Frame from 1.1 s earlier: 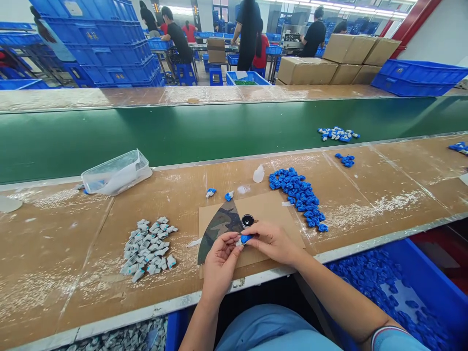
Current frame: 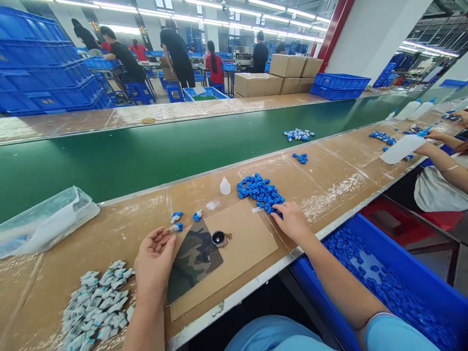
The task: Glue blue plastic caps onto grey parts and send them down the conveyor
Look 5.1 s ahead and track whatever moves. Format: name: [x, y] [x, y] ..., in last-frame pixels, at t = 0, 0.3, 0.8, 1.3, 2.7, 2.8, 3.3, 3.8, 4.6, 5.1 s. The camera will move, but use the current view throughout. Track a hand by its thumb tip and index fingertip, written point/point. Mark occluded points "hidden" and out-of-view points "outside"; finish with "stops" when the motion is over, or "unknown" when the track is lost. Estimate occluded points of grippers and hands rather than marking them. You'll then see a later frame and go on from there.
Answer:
blue plastic cap: hidden [270, 212] [250, 220] [225, 233] [217, 263] [220, 265] [222, 268] [223, 260] [175, 229] [175, 229]
grey plastic part: hidden hidden [137, 315] [178, 282] [214, 269] [217, 271] [220, 274] [220, 267] [169, 235] [169, 235]
blue plastic cap: hidden hidden hidden hidden hidden hidden hidden hidden [261, 210] [241, 230]
left hand: [175, 236]/[164, 233] [165, 261]/[156, 255] [144, 309]/[145, 306] [183, 284]/[179, 274] [218, 270]/[211, 263] [221, 271]/[212, 263] [226, 274]/[215, 262] [225, 264]/[214, 258] [149, 265]/[147, 259] [141, 271]/[144, 265]
right hand: [271, 212]/[270, 211] [265, 211]/[267, 213] [252, 222]/[248, 220] [226, 233]/[219, 232] [218, 265]/[216, 264] [219, 268]/[218, 266] [224, 272]/[221, 270] [229, 258]/[222, 255] [254, 212]/[253, 212] [237, 232]/[232, 230]

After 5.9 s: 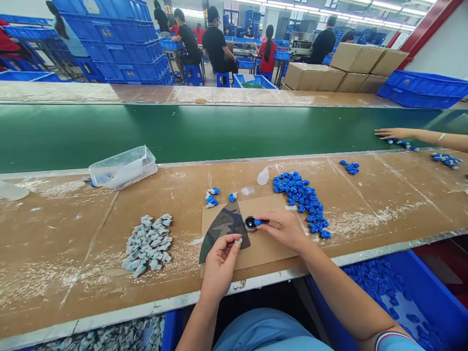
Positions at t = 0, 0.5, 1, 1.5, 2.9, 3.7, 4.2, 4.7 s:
blue plastic cap: [257, 222] [257, 221] [259, 224] [247, 245] [225, 200] stops
grey plastic part: [238, 241] [238, 242] [240, 242] [242, 248] [227, 197] stops
blue plastic cap: hidden hidden hidden hidden [307, 225] [277, 223] [257, 220] [259, 221]
grey plastic part: hidden hidden hidden hidden hidden [169, 260] [215, 247] [234, 243]
left hand: [242, 243]/[241, 237] [242, 245]/[241, 238] [242, 247]/[239, 235] [246, 251]/[240, 238] [195, 219]/[191, 211] [173, 257]/[174, 255] [217, 251]/[218, 244] [237, 248]/[234, 240]
right hand: [258, 225]/[251, 220] [259, 223]/[250, 218] [261, 226]/[254, 221] [249, 247]/[244, 244] [307, 227]/[300, 223] [275, 225]/[270, 219] [259, 222]/[252, 219] [261, 222]/[254, 219]

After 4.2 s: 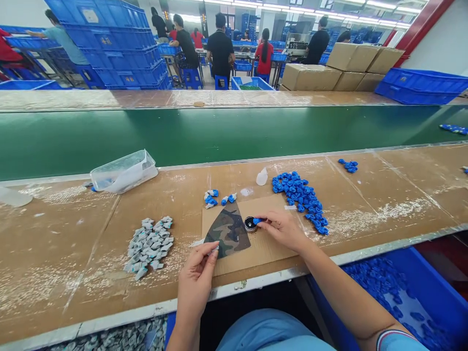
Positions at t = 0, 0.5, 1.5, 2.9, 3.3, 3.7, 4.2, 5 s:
blue plastic cap: [257, 220] [259, 221] [249, 245] [219, 205] stops
grey plastic part: [216, 248] [234, 244] [244, 251] [217, 200] stops
blue plastic cap: hidden hidden hidden [281, 215] [270, 219] [257, 221] [255, 222] [248, 248]
grey plastic part: hidden hidden hidden [170, 239] [222, 241] [232, 240] [235, 243] [244, 253]
left hand: [218, 252]/[218, 245] [238, 248]/[234, 241] [246, 250]/[238, 240] [168, 246]/[171, 240] [222, 239]/[219, 237] [235, 243]/[232, 234] [240, 247]/[235, 239] [248, 253]/[242, 241]
right hand: [259, 222]/[252, 219] [260, 222]/[253, 219] [249, 250]/[243, 244] [282, 216]/[274, 214] [268, 219]/[264, 217] [258, 222]/[251, 220] [260, 222]/[250, 219] [249, 251]/[245, 249]

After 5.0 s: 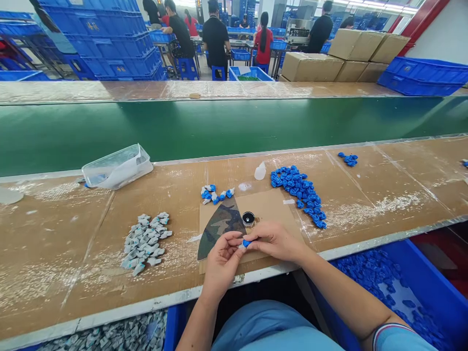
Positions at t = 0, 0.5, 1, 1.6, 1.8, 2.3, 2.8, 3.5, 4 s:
blue plastic cap: [246, 243] [224, 219] [212, 203] stops
grey plastic part: [242, 248] [221, 224] [208, 208] stops
blue plastic cap: hidden hidden [297, 207] [276, 212] [264, 215] [254, 217] [255, 216] [247, 243] [243, 236]
grey plastic part: hidden hidden hidden [166, 246] [169, 242] [207, 242] [228, 240] [243, 248] [238, 242]
left hand: [246, 248]/[240, 236] [228, 223]/[218, 217] [204, 224]/[200, 217] [167, 245]/[170, 245] [173, 243]/[170, 239] [207, 242]/[209, 237] [231, 243]/[228, 239] [247, 249]/[239, 238] [241, 242]/[231, 233]
right hand: [246, 246]/[243, 244] [282, 215]/[275, 211] [295, 209]/[290, 205] [274, 213]/[271, 209] [266, 215]/[261, 212] [258, 216]/[248, 213] [259, 217]/[250, 213] [247, 245]/[245, 244] [267, 236]/[259, 228]

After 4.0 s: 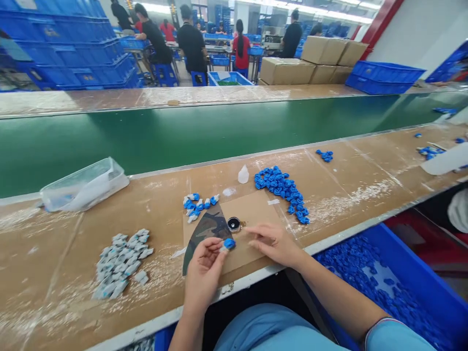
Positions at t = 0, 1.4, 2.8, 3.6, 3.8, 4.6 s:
blue plastic cap: hidden [275, 204] [250, 224] [239, 223] [240, 221] [233, 246]
grey plastic part: hidden hidden [218, 241] [224, 243] [225, 243] [228, 251]
left hand: [227, 249]/[217, 242] [207, 211]/[210, 204] [219, 244]/[219, 236] [227, 245]/[227, 237] [228, 246]/[226, 238] [232, 252]/[227, 242]
right hand: [253, 239]/[245, 232] [274, 206]/[269, 203] [249, 229]/[244, 219] [241, 222]/[233, 221] [243, 221]/[235, 219] [232, 250]/[231, 247]

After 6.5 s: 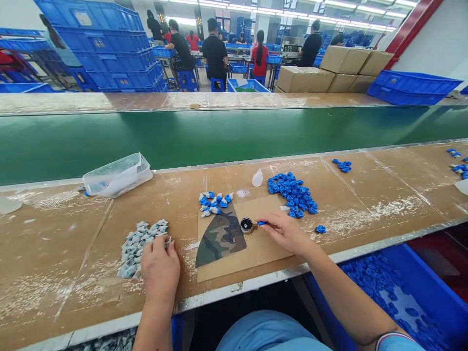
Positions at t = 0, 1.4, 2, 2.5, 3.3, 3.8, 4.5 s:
blue plastic cap: [260, 223] [244, 244] [229, 227] [216, 219] stops
grey plastic part: [167, 240] [239, 247] [227, 231] [220, 221] stops
blue plastic cap: hidden hidden hidden [291, 213] [253, 223] [252, 222] [241, 247]
grey plastic part: hidden hidden hidden hidden [191, 235] [229, 243] [237, 251]
left hand: [169, 241]/[172, 239] [242, 249]/[238, 241] [226, 233]/[218, 228] [180, 231]/[181, 223] [193, 236]/[192, 230] [234, 246]/[231, 236] [241, 253]/[237, 240]
right hand: [263, 226]/[254, 224] [243, 246]/[239, 244] [269, 224]/[264, 221] [289, 216]/[288, 213] [256, 223]/[247, 220] [256, 222]/[246, 220] [242, 251]/[239, 249]

